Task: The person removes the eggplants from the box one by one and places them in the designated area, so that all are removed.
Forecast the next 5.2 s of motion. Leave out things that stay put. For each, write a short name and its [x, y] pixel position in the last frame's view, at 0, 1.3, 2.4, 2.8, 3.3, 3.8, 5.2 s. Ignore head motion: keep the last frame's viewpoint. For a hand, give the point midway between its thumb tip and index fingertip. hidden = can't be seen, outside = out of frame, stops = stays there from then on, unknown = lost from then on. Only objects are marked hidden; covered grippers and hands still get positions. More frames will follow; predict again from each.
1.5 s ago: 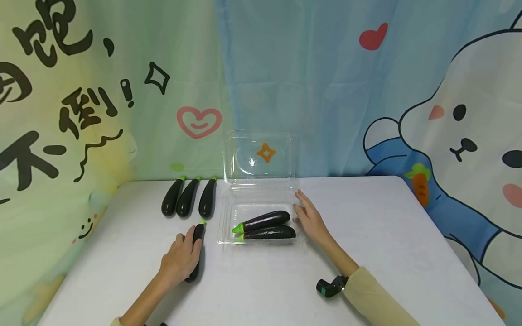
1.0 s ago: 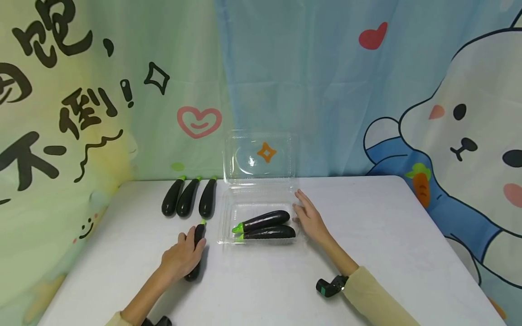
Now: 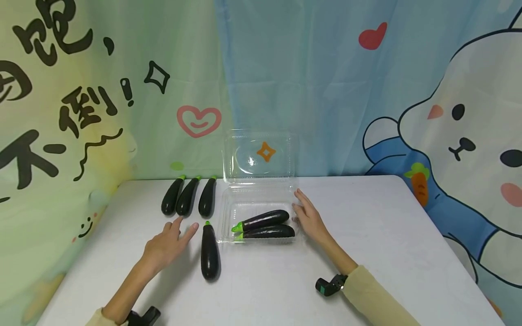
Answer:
dark purple eggplant: [263, 219] [263, 219] [263, 218] [263, 218] [233, 200] [177, 225] [161, 229]
left hand: [198, 220] [242, 210] [287, 213] [287, 213] [258, 190] [205, 205] [190, 203]

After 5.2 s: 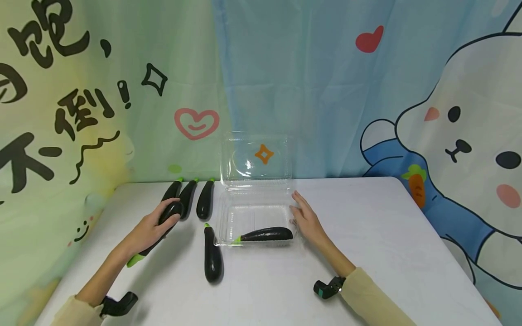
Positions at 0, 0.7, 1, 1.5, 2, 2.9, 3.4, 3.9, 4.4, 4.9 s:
dark purple eggplant: [158, 232] [159, 229] [159, 228] [163, 230] [160, 223] [158, 213] [158, 199] [162, 202] stops
left hand: [188, 206] [184, 203] [183, 202] [184, 205] [177, 199] [164, 197] [159, 199] [165, 201] [167, 193] [171, 196]

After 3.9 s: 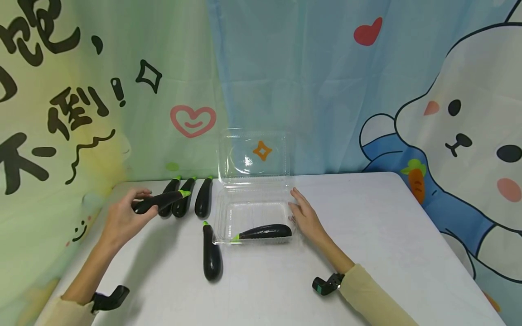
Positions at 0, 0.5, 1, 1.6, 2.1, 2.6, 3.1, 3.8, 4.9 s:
dark purple eggplant: [159, 201] [160, 198] [160, 200] [163, 206] [160, 224] [167, 241] [172, 248] stops
left hand: [163, 200] [164, 192] [169, 195] [171, 201] [175, 208] [179, 221] [187, 228] [182, 230] [181, 229]

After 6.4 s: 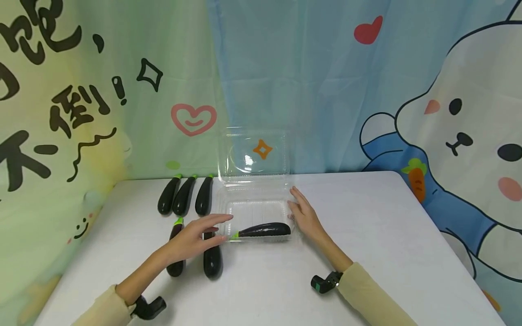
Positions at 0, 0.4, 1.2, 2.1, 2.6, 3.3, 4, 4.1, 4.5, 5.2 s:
dark purple eggplant: [263, 230] [263, 230] [263, 230] [222, 211] [170, 226] [163, 225] [156, 223] [155, 224] [155, 224] [150, 224]
left hand: [237, 226] [272, 222] [285, 225] [245, 202] [196, 210] [188, 208] [183, 205] [183, 204] [186, 203] [178, 202]

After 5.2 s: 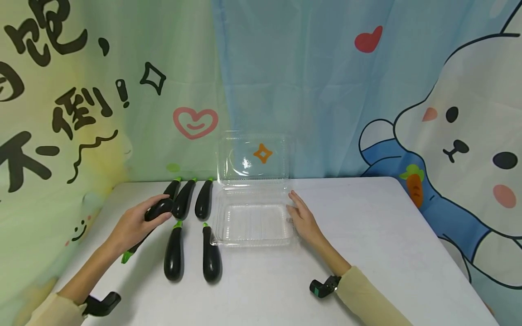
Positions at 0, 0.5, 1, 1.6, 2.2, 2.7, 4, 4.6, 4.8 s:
dark purple eggplant: [150, 226] [146, 226] [140, 228] [141, 224] [145, 209] [149, 206] [154, 205] stops
left hand: [179, 205] [171, 203] [166, 199] [161, 201] [153, 201] [151, 207] [162, 204] stops

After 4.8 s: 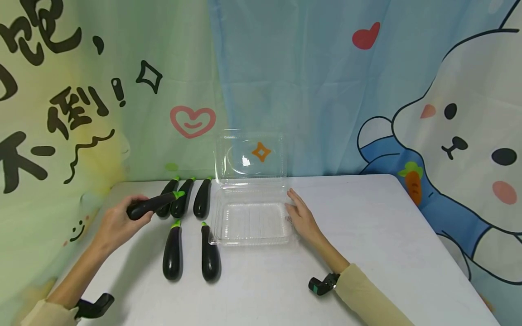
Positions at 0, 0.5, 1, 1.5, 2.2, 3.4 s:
dark purple eggplant: [153, 204] [149, 204] [143, 215] [139, 228] [144, 249] [151, 250]
left hand: [160, 205] [158, 202] [158, 208] [156, 212] [159, 232] [163, 233]

